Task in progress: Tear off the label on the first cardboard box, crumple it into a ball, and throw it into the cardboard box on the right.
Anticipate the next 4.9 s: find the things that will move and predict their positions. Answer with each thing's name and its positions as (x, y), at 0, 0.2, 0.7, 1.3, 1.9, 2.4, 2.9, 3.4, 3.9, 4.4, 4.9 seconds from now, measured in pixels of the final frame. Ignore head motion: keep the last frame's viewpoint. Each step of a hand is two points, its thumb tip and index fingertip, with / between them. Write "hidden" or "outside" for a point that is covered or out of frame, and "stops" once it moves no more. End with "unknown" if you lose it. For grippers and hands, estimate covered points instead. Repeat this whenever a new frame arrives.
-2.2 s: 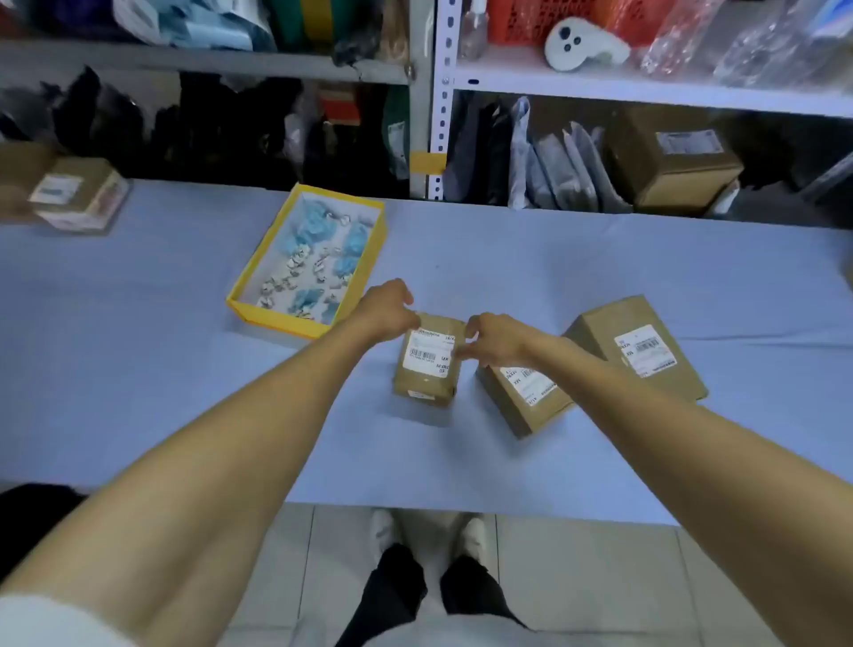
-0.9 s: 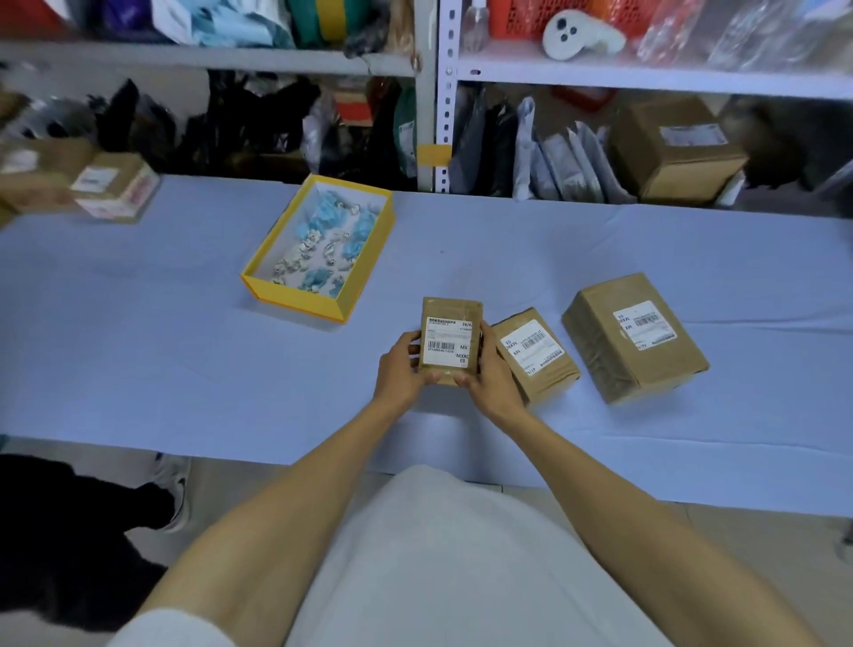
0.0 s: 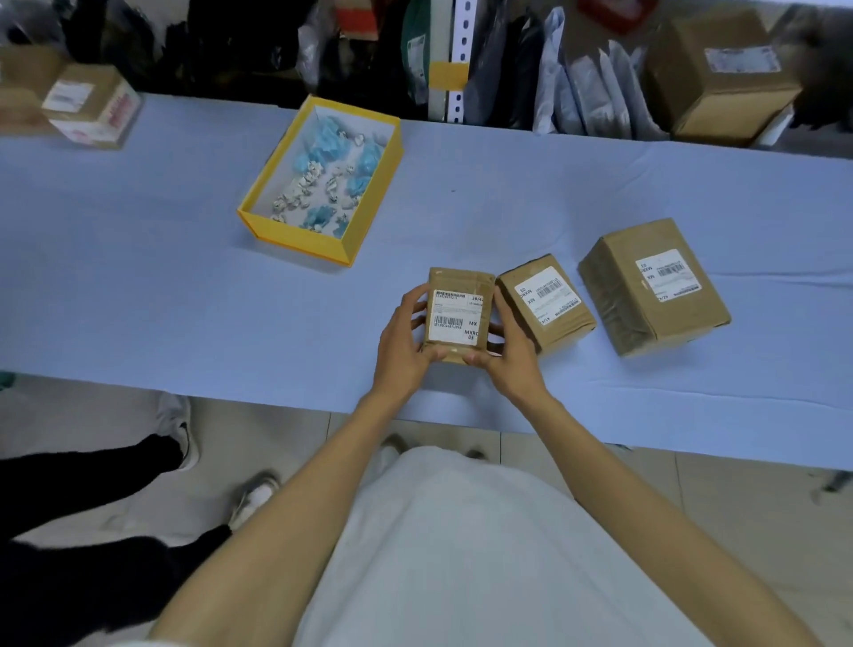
left hand: (449, 348)/(429, 289) (449, 345)/(431, 288) (447, 347)/(438, 298) (445, 347)/(445, 291) (448, 313)/(443, 296) (439, 299)/(441, 299) (445, 318)/(444, 304) (443, 308)/(444, 307) (449, 308)/(449, 308) stops
right hand: (460, 350)/(496, 292) (460, 350)/(497, 291) (461, 350)/(495, 291) (462, 351)/(498, 292) (466, 354)/(497, 293) (465, 355)/(496, 291) (468, 357)/(491, 297) (464, 369)/(485, 302) (468, 368)/(491, 302) (472, 362)/(497, 295) (473, 359)/(502, 295)

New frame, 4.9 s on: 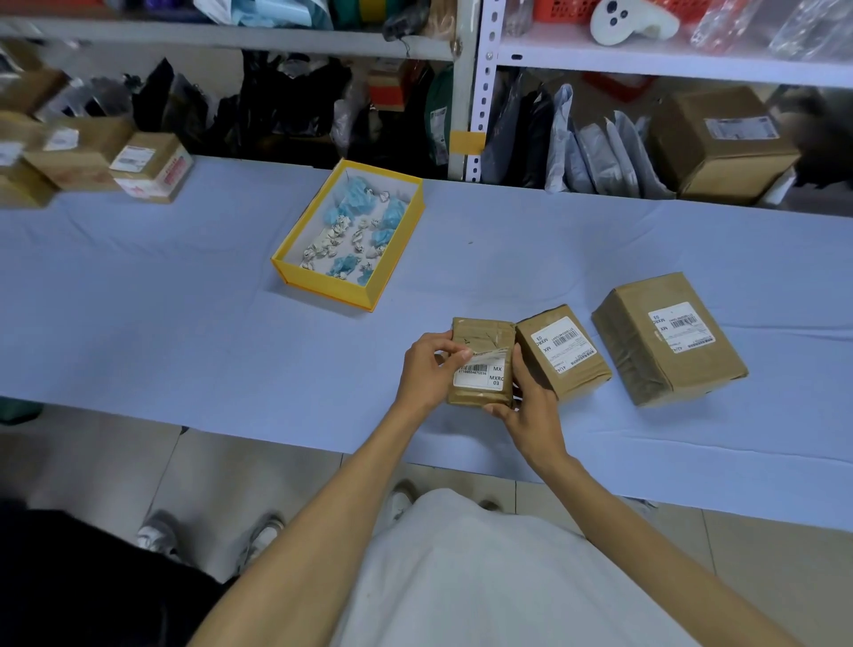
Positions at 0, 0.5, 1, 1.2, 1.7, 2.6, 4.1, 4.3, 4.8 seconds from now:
small taped cardboard box: (481, 362) (488, 361) (490, 361) (492, 362) (495, 362) (496, 357) (475, 340) (472, 340) (476, 299)
white shipping label: (480, 371) (483, 370) (483, 370) (483, 368) (484, 366) hidden (423, 298) (423, 300) (421, 290)
left hand: (470, 351)/(472, 351) (473, 350)/(474, 352) (472, 352)/(470, 352) (473, 353)/(473, 354) (466, 340)/(476, 343) (472, 374)/(425, 308) (468, 385)/(425, 319) (458, 389)/(426, 318) (455, 366)/(423, 303)
right hand: (489, 404)/(518, 343) (487, 405)/(518, 340) (489, 406)/(516, 342) (489, 406)/(514, 341) (488, 405)/(513, 341) (477, 390)/(531, 317) (462, 375)/(499, 326) (470, 336)/(499, 326) (482, 357)/(494, 318)

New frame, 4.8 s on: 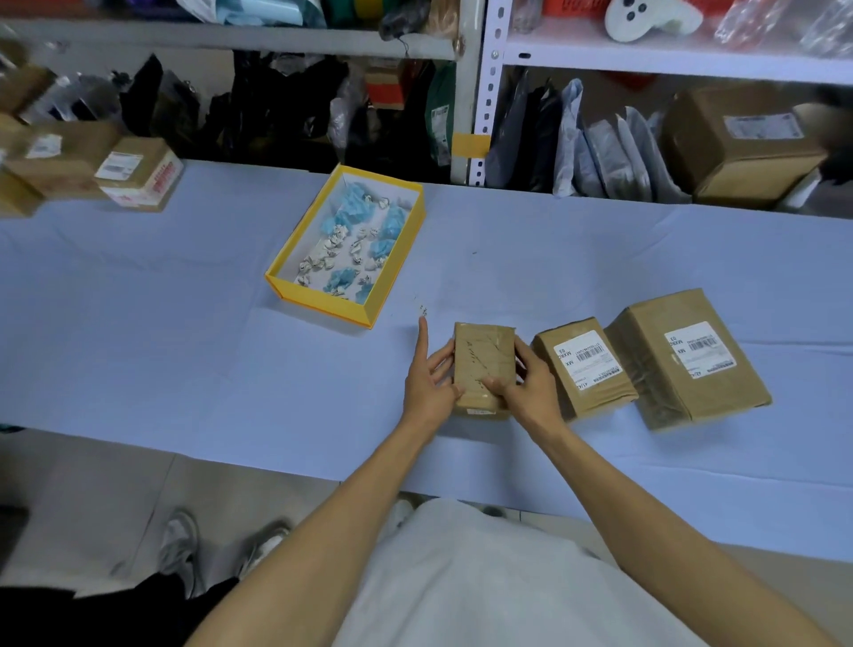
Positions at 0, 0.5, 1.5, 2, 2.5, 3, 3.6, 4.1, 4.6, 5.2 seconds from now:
white shipping label: (422, 312) (451, 320) (519, 338) (522, 341) (520, 341) (515, 349) (523, 332) (525, 329) (522, 333) (532, 330)
left hand: (459, 393)/(424, 325) (460, 368)/(451, 313) (529, 338)/(529, 325) (531, 354)/(522, 333) (517, 341)/(523, 331) (519, 350)/(511, 342) (518, 341)/(522, 332) (526, 329)/(522, 327) (509, 337)/(519, 333) (526, 329)/(520, 320)
right hand: (487, 383)/(499, 340) (482, 366)/(502, 333) (533, 342)/(528, 330) (544, 345)/(537, 331) (524, 342)/(517, 348) (521, 353)/(511, 358) (524, 342)/(523, 332) (528, 335)/(531, 314) (530, 333)/(523, 331) (533, 331)/(536, 334)

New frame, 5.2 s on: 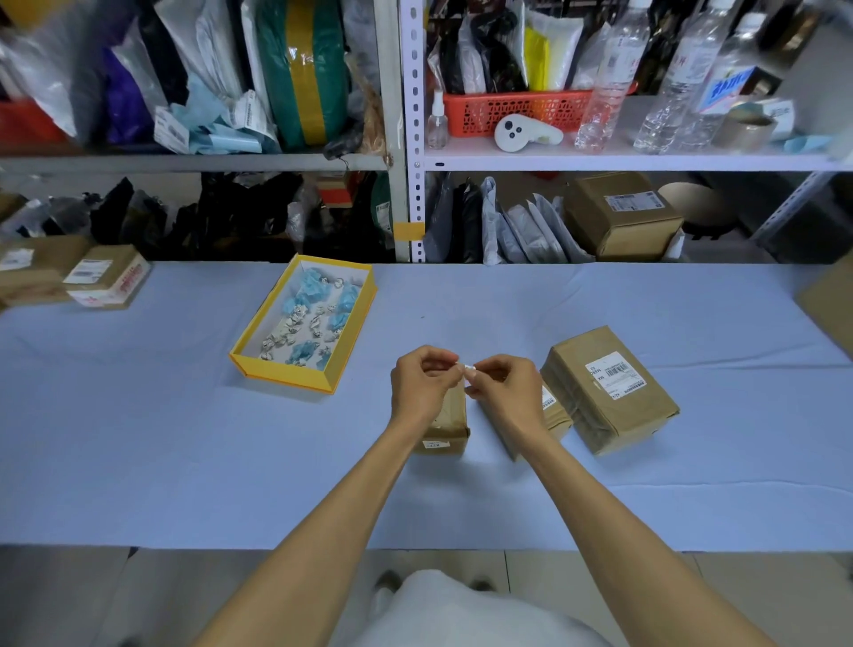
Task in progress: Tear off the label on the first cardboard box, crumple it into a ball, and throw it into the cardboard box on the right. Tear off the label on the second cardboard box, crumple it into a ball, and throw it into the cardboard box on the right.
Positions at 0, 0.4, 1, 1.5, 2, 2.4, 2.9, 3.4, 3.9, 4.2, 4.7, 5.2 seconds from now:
white shipping label: (468, 370) (492, 355) (654, 387) (821, 380) outside outside outside hidden hidden hidden hidden hidden
left hand: (462, 369)/(456, 362) (487, 357)/(488, 354) (574, 344)/(576, 340) (717, 362)/(719, 363) (790, 358)/(787, 361) outside outside outside outside (809, 314)/(793, 316) (651, 371)/(633, 369) (586, 377)/(566, 376)
right hand: (468, 370)/(472, 373) (494, 358)/(496, 357) (665, 392)/(659, 388) (831, 387)/(817, 381) outside outside outside outside outside outside (725, 347)/(713, 331) (642, 359)/(633, 340)

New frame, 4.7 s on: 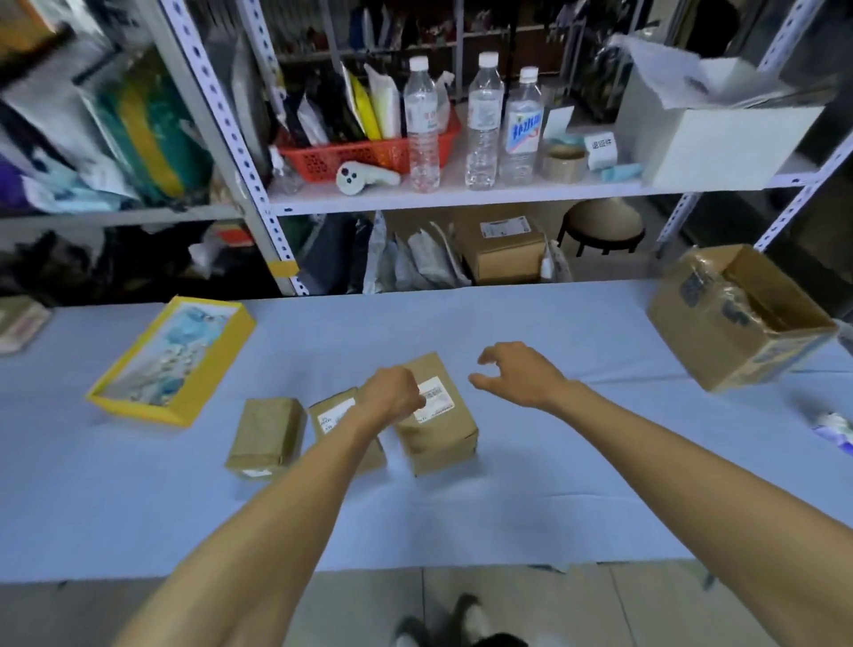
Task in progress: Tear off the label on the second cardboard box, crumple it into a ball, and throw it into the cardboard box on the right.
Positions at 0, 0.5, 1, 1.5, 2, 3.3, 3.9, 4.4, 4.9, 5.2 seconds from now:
small cardboard box with barcode label: (340, 424) (340, 424) (349, 433) (354, 431) (356, 424) stops
left hand: (417, 399)/(412, 396) (363, 407)/(356, 405) (325, 438)/(315, 414) (359, 452)/(336, 426) (338, 454)/(330, 408) stops
right hand: (471, 375)/(481, 359) (398, 389)/(412, 370) (359, 419)/(373, 406) (354, 452)/(368, 431) (333, 453)/(364, 407) (354, 453)/(361, 407) stops

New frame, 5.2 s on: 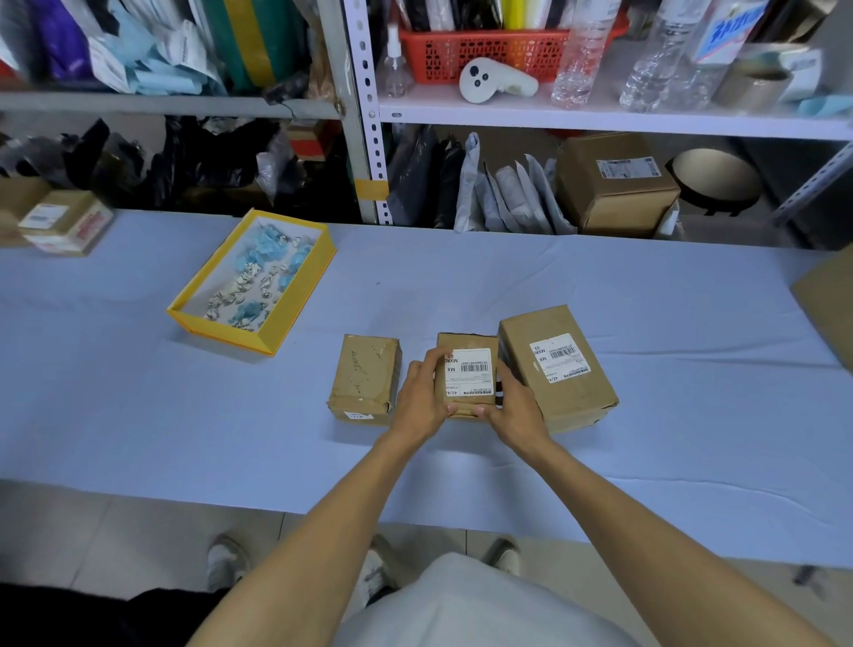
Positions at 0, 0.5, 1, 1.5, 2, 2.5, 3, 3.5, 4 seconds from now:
right hand: (474, 407)/(482, 356) (472, 408)/(491, 340) (467, 407)/(485, 351) (470, 407)/(488, 346) stops

